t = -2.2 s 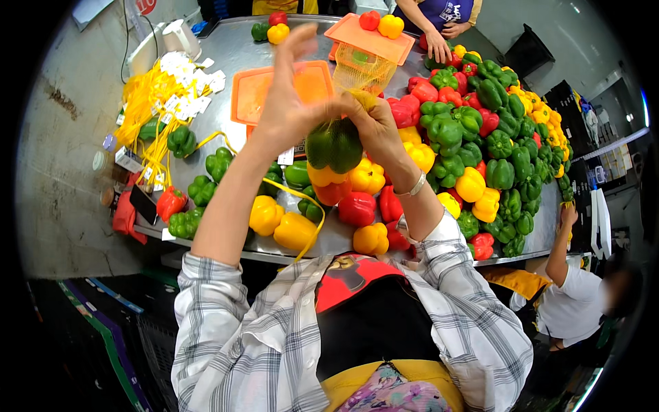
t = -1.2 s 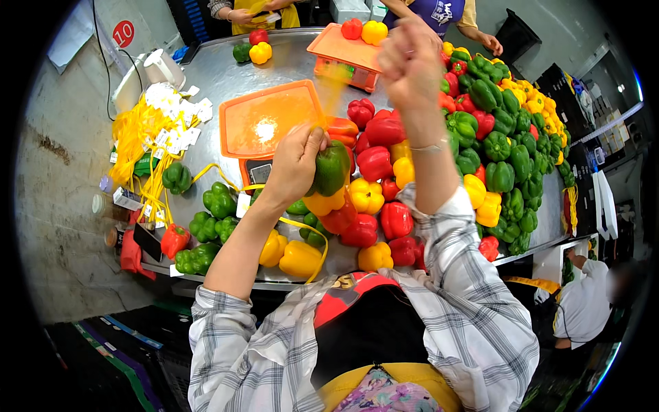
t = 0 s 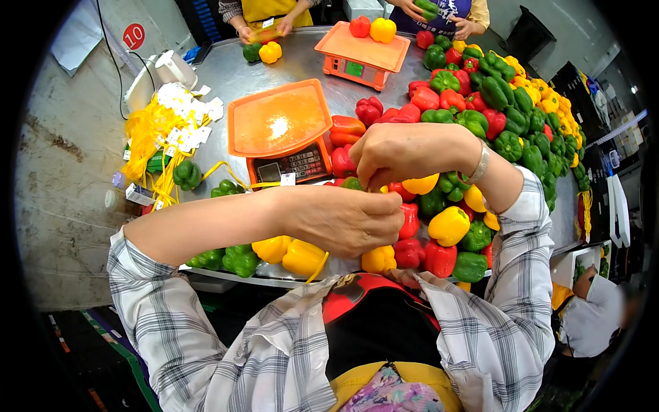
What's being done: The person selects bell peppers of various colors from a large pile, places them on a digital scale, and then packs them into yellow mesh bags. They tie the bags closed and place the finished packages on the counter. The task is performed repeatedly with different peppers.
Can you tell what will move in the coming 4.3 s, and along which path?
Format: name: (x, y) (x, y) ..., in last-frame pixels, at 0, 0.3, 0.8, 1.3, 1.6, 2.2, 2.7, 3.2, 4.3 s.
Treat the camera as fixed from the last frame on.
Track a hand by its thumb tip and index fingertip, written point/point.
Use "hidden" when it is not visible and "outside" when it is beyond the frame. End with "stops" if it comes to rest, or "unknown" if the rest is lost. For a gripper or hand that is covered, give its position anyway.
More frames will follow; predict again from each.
yellow mesh bag of three peppers: (353, 191) (365, 205) (331, 209) (330, 212) (339, 209) stops
left hand: (358, 229)/(375, 222) (343, 211)/(353, 203) (335, 164)/(340, 166) (337, 161)/(340, 165) (340, 176)/(342, 178) (336, 176)/(340, 171) (336, 184)/(337, 176) (333, 184)/(330, 175) (326, 167)/(324, 160)
right hand: (380, 191)/(374, 186) (334, 126)/(319, 119) (333, 183)/(327, 170) (330, 189)/(328, 182) (353, 181)/(353, 179) (354, 190)/(348, 171) (362, 186)/(367, 180) (353, 168)/(343, 158) (341, 176)/(349, 172)

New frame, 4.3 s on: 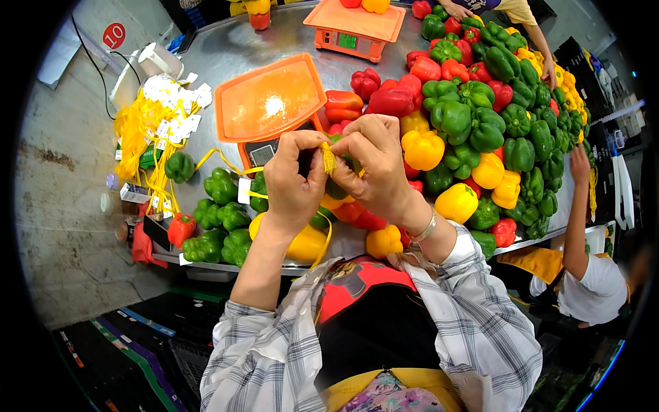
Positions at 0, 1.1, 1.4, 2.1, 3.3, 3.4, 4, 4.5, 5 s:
yellow mesh bag of three peppers: (338, 191) (331, 185) (331, 183) (331, 182) (336, 183) (336, 182) (339, 182) (335, 180) (326, 161)
left hand: (319, 149)/(316, 142) (299, 157)/(295, 150) (299, 153)/(298, 149) (296, 151)/(297, 149) (311, 149)/(307, 142) (312, 149)/(308, 142) (319, 154)/(315, 147) (323, 152)/(322, 144) (324, 159)/(309, 125)
right hand: (336, 158)/(344, 153) (316, 151)/(315, 143) (317, 151)/(316, 142) (323, 143)/(318, 137) (324, 139)/(321, 132) (329, 135)/(323, 131) (319, 116)/(315, 114) (314, 112)/(312, 105) (339, 93)/(336, 80)

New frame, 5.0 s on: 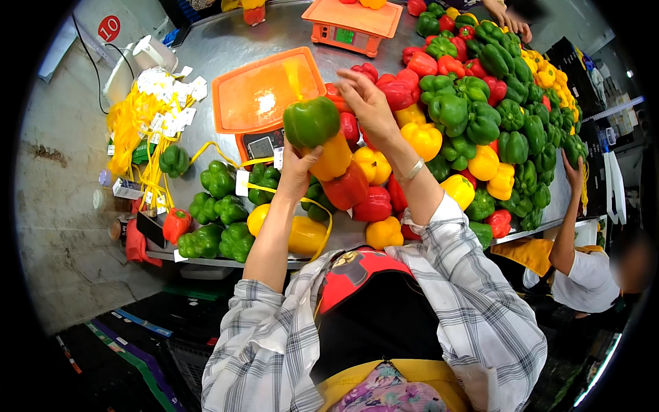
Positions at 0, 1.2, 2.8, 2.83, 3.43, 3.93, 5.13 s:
yellow mesh bag of three peppers: (326, 152) (214, 44) stops
dark green lobed bell pepper: hidden hidden (427, 176) (423, 182) (254, 92) (250, 100) (250, 100)
left hand: (325, 149)/(308, 117) (190, 64)/(195, 65) (391, 149)/(414, 158) (392, 155)/(412, 159) (263, 101)/(234, 88) (253, 142)/(239, 135) (305, 248)/(314, 239)
right hand: (341, 85)/(336, 72) (369, 140)/(364, 136) (431, 207)/(435, 150) (429, 210)/(431, 154) (477, 146)/(481, 131) (401, 204)/(397, 191) (344, 258)/(335, 235)

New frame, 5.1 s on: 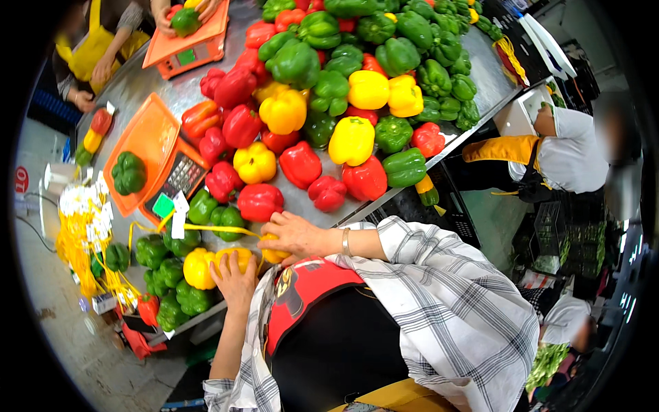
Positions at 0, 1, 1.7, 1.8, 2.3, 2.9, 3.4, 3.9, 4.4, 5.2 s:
large green bell pepper: hidden hidden hidden hidden (381, 8) (357, 17) stops
left hand: (249, 269)/(251, 257) (150, 239)/(144, 221) (197, 223)/(183, 200) (201, 213)/(189, 190) (307, 50)/(304, 6) (350, 50)/(350, 13) (349, 90)/(364, 54) (352, 88)/(363, 52) (349, 93)/(362, 58) (345, 96)/(363, 78)
right hand: (285, 261)/(260, 246) (285, 217)/(271, 204) (370, 45)/(371, 29) (383, 25)/(389, 6) (378, 20)/outside (367, 76)/(363, 37) (385, 35)/(379, 20) (390, 35)/(383, 25) (395, 9)/(393, 5) outside

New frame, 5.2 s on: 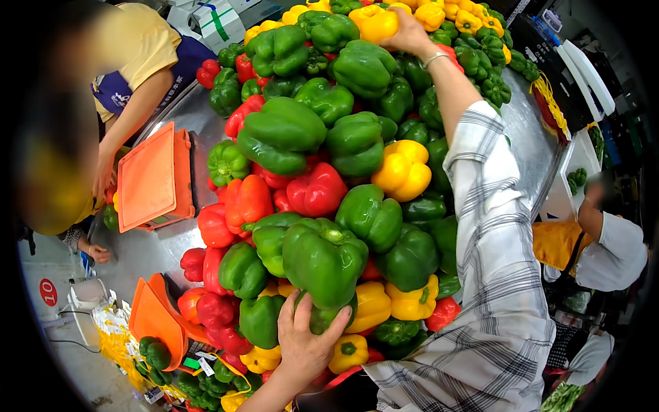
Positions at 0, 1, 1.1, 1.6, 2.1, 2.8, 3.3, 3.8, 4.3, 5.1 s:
yellow bell pepper: (374, 23) (407, 112) stops
small light green bell pepper: (228, 163) (228, 133) (220, 137) (192, 146) hidden hidden hidden hidden hidden hidden
left hand: (330, 328)/(349, 311) (239, 152)/(227, 116) (226, 145)/(215, 118) (223, 164)/(221, 151) (190, 313)/(185, 294) (306, 402)/(302, 394) (165, 365)/(144, 355) (170, 343)/(145, 330) (247, 383)/(233, 374) (214, 374)/(199, 365)
right hand: (377, 40)/(388, 7) (350, 69)/(346, 44) (358, 78)/(347, 53) (359, 69)/(340, 41) (380, 138)/(364, 108) (277, 384)/(256, 374) (282, 389)/(274, 382) (311, 384)/(306, 380) (311, 389)/(297, 385) (356, 390)/(364, 386)

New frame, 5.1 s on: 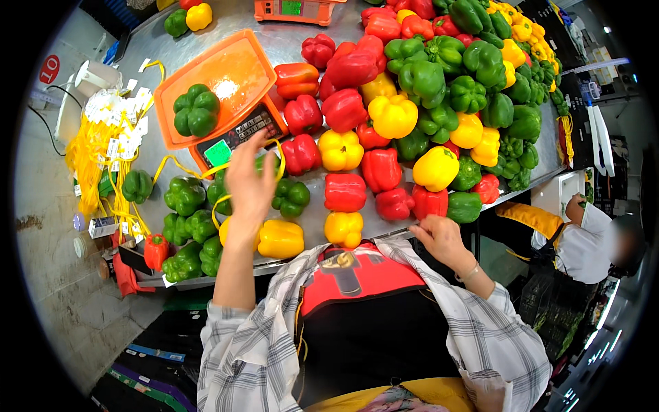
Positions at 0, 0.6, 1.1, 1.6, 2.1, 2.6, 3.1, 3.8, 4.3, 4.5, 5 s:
red bell pepper: (344, 110) (344, 110) (336, 111) (274, 80) (230, 80) stops
small red bell pepper: (303, 114) (312, 112) (305, 111) (321, 125) (313, 116) stops
left hand: (270, 155)/(261, 134) (321, 128)/(305, 91) (313, 131)/(297, 103) (317, 135)/(313, 118) (321, 199)/(322, 190) (327, 211)/(328, 204) (282, 200)/(284, 195) (306, 210)/(286, 177) (306, 210)/(277, 181) (300, 207)/(272, 181) (281, 210)/(279, 203)
right hand: (415, 232)/(423, 231) (414, 219)/(412, 202) (339, 121)/(327, 107) (275, 103)/(289, 59) (298, 119)/(288, 87) (337, 157)/(330, 133) (343, 156)/(334, 132) (358, 242)/(336, 207) (344, 240)/(323, 210) (340, 241)/(331, 208) (371, 180)/(372, 158)

